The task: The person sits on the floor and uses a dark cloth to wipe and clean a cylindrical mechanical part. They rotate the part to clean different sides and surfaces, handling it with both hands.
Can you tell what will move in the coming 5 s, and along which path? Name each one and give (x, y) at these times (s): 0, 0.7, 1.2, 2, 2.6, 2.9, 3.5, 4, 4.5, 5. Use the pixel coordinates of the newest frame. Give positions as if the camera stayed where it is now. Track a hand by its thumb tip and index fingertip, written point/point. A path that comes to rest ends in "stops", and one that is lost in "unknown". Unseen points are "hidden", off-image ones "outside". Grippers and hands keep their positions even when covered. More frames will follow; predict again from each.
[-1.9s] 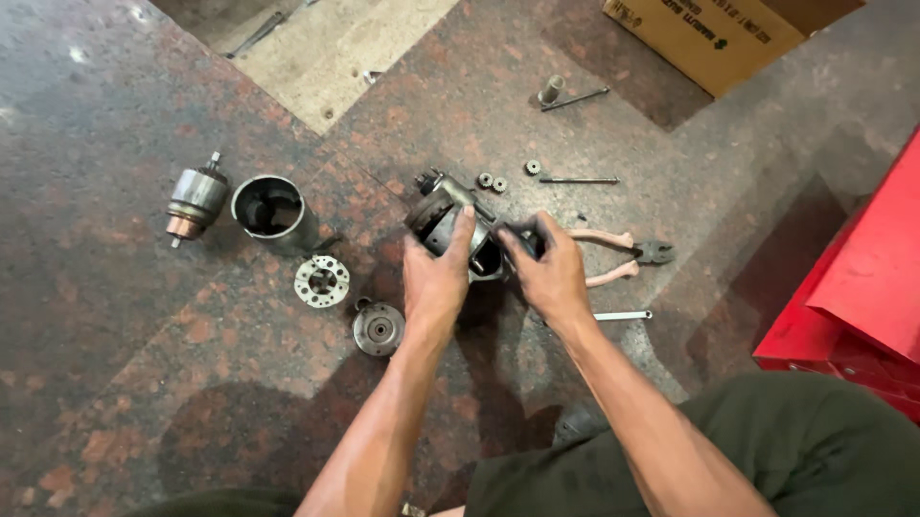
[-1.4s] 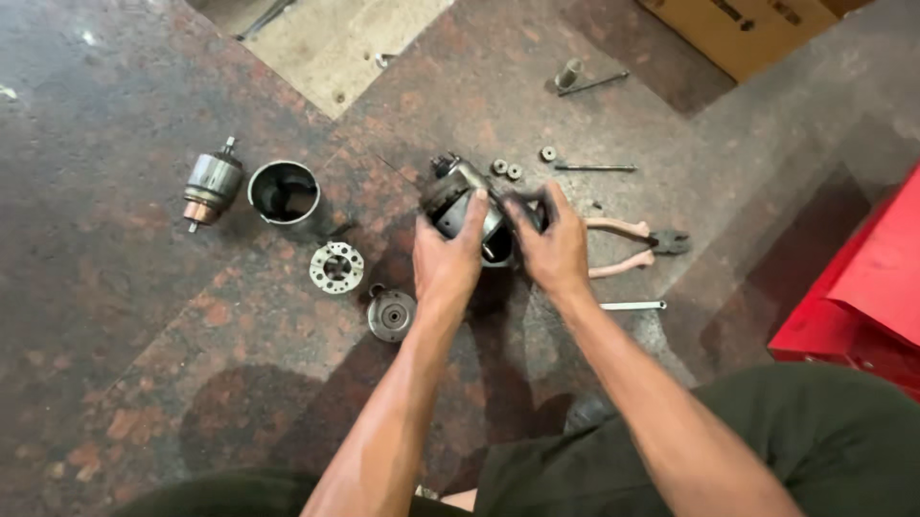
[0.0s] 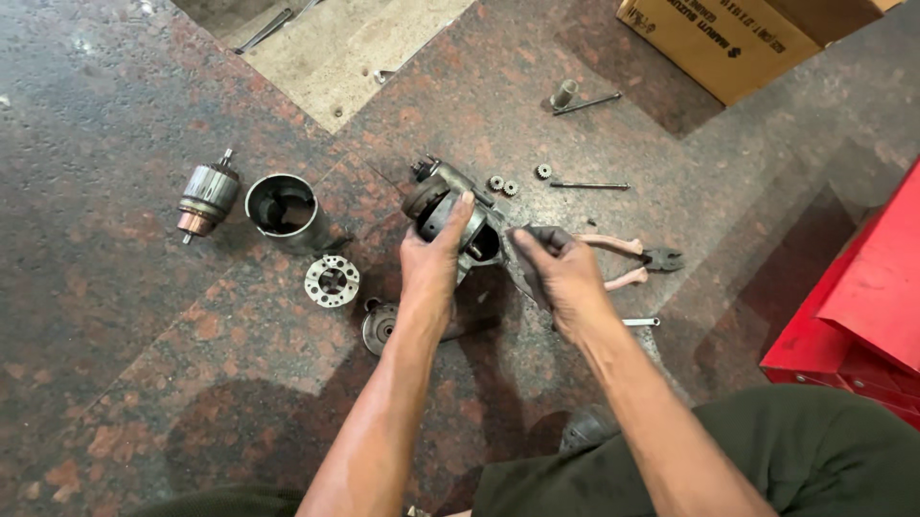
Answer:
dark abrasive cloth: (532, 256) (525, 214) (528, 231) (532, 216) (526, 220) (556, 206) (515, 204) (509, 219) (506, 225) (502, 231)
left hand: (466, 202)/(455, 206) (476, 199)/(456, 212) (483, 205)/(449, 211) (469, 201)/(446, 203) (474, 204)/(443, 204) (460, 208)/(439, 212) (464, 206)/(444, 212) (467, 210)/(434, 217) (470, 202)/(432, 208) (471, 210)/(440, 212)
right hand: (520, 237)/(519, 240) (505, 209)/(520, 195) (501, 215)/(521, 217) (515, 202)/(527, 201) (506, 213)/(522, 213) (548, 189)/(547, 200) (528, 235)/(501, 193) (526, 236)/(505, 193) (522, 238)/(501, 194) (521, 267)/(500, 215)

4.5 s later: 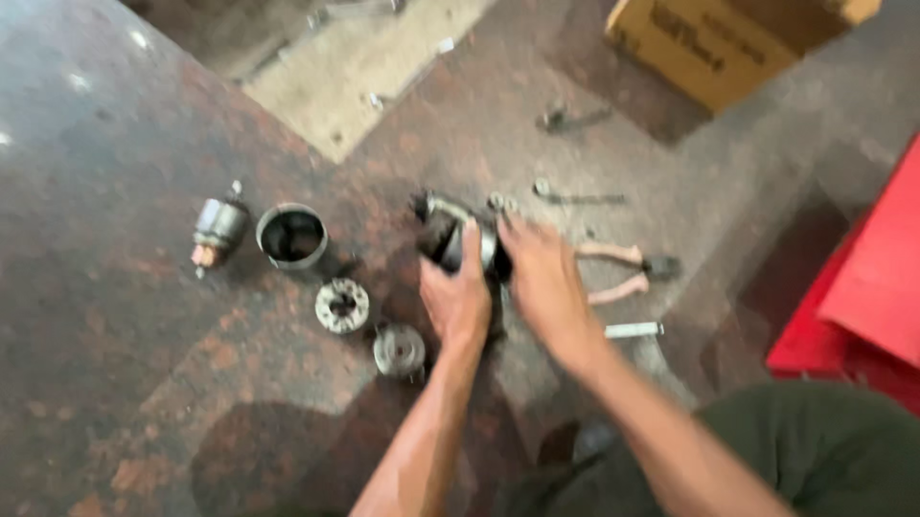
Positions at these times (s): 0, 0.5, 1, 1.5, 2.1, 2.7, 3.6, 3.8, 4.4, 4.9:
metal starter motor housing with solenoid: (460, 238) (463, 249) (463, 249) (463, 253) (462, 247) (470, 241) (480, 248) (480, 245) (477, 244) (488, 241)
dark abrasive cloth: (508, 247) (505, 253) hidden hidden (494, 245) (498, 251) (496, 252) (495, 252) (491, 251) (527, 258)
left hand: (472, 228)/(435, 234) (474, 236)/(443, 238) (470, 237)/(432, 238) (468, 239)/(430, 240) (441, 244)/(411, 274) (448, 234)/(465, 226) (466, 253)/(480, 247) (470, 253)/(479, 242) (471, 251)/(481, 240) (472, 243)/(476, 230)
right hand: (524, 258)/(501, 218) (525, 287)/(502, 238) (524, 270)/(502, 231) (518, 258)/(502, 226) (515, 271)/(497, 235) (528, 294)/(490, 242) (517, 288)/(496, 228) (516, 265)/(496, 217) (513, 258)/(489, 219) (535, 314)/(505, 263)

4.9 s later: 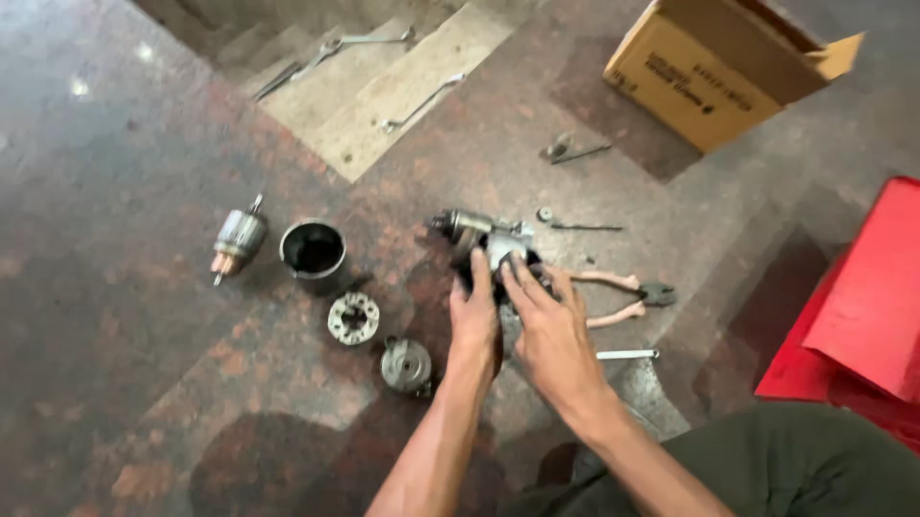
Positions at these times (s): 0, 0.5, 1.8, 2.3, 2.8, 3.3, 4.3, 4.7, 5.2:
metal starter motor housing with solenoid: (490, 250) (488, 248) (482, 254) (486, 255) (485, 256) (486, 253) (493, 257) (502, 257) (503, 265)
dark abrasive cloth: (529, 267) (564, 249) (551, 249) (529, 229) (554, 200) (577, 236) (534, 259) (533, 244) (528, 251)
left hand: (476, 251)/(479, 240) (507, 299)/(455, 262) (492, 286)/(453, 236) (487, 287)/(457, 238) (488, 288)/(456, 241) (499, 291)/(452, 250) (515, 289)/(458, 266) (508, 291)/(476, 258) (503, 289)/(484, 266)
right hand: (534, 321)/(508, 271) (553, 247)/(547, 230) (529, 252)/(544, 259) (510, 224)/(533, 218) (544, 188)/(556, 196) (569, 224)/(571, 232) (526, 270)/(528, 245) (527, 274)/(516, 245) (532, 273)/(516, 244)

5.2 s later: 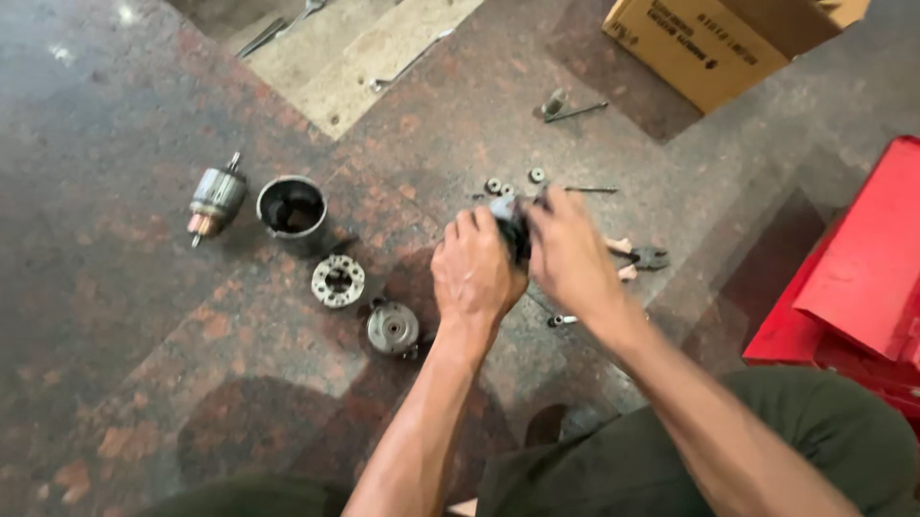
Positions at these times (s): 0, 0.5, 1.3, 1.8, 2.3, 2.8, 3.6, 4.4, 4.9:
metal starter motor housing with solenoid: (506, 225) (505, 226) (503, 216) (494, 217) (484, 239) (505, 224) (472, 221) (459, 215) (468, 213)
dark abrasive cloth: (532, 210) (531, 214) (545, 207) (528, 218) (521, 225) (523, 230) (480, 243) (482, 230) (480, 254)
left hand: (506, 250)/(486, 225) (500, 253)/(486, 228) (516, 248)/(466, 216) (520, 263)/(471, 260) (454, 226)/(444, 207) (510, 241)/(476, 203) (452, 227)/(436, 195) (451, 228)/(423, 196) (453, 219)/(415, 185)
right hand: (535, 233)/(520, 202) (534, 236)/(519, 210) (539, 214)/(527, 194) (530, 245)/(516, 212) (525, 258)/(504, 233) (534, 275)/(516, 225) (496, 288)/(472, 241) (488, 270)/(475, 220) (483, 317)/(471, 242)

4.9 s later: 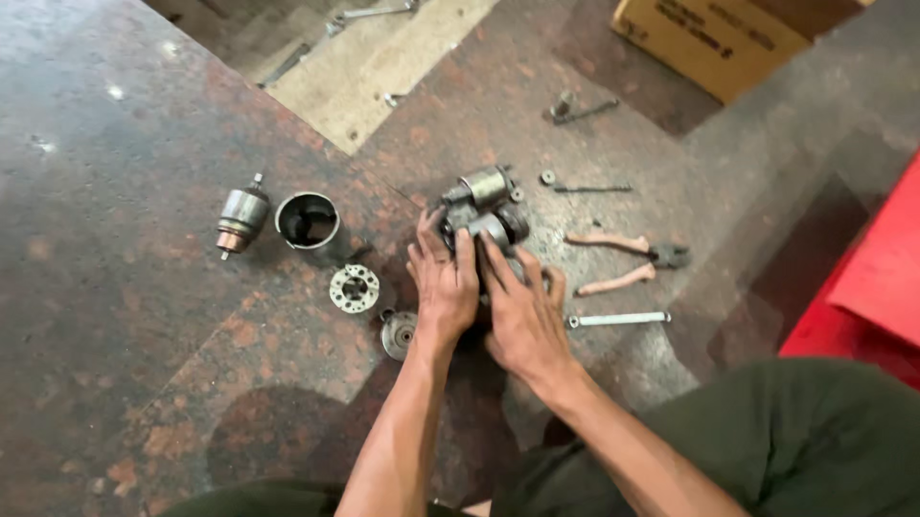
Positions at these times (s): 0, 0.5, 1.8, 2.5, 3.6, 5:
dark abrasive cloth: (490, 258) (499, 212) (496, 257) (528, 232) (494, 222) (515, 280)
left hand: (464, 226)/(426, 197) (465, 235)/(432, 210) (472, 228)/(428, 206) (477, 229)/(443, 200) (473, 233)/(446, 205) (474, 218)/(449, 191)
right hand: (498, 319)/(480, 247) (516, 265)/(499, 203) (510, 333)/(488, 256) (519, 228)/(531, 218) (509, 246)/(484, 220) (492, 273)/(500, 259)

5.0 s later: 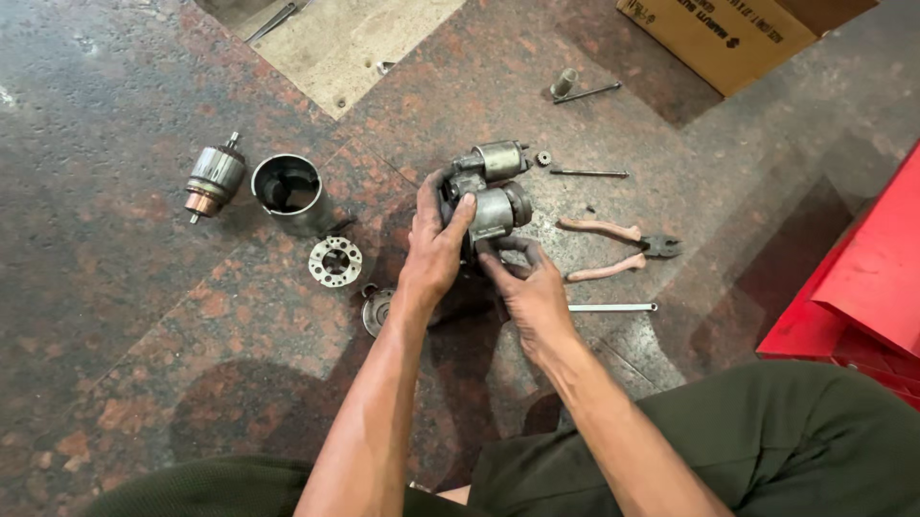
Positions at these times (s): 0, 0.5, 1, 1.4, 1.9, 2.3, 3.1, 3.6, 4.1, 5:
dark abrasive cloth: (507, 266) (498, 279) (498, 277) (500, 272) (501, 263) (503, 260) (512, 187) (505, 200) (504, 214) (497, 174)
left hand: (469, 199)/(445, 170) (470, 204)/(459, 177) (469, 197)/(444, 170) (472, 199)/(445, 171) (471, 205)/(442, 178) (470, 197)/(436, 168) (476, 221)/(442, 191) (476, 218)/(442, 187) (469, 212)/(439, 180) (465, 182)/(422, 184)
right hand: (485, 257)/(493, 244) (482, 250)/(488, 253) (483, 245)/(488, 240) (487, 242)/(483, 237) (483, 228)/(483, 227) (482, 239)/(491, 242) (496, 184)/(514, 183) (490, 196)/(507, 193) (488, 210)/(507, 196) (486, 162)/(499, 148)

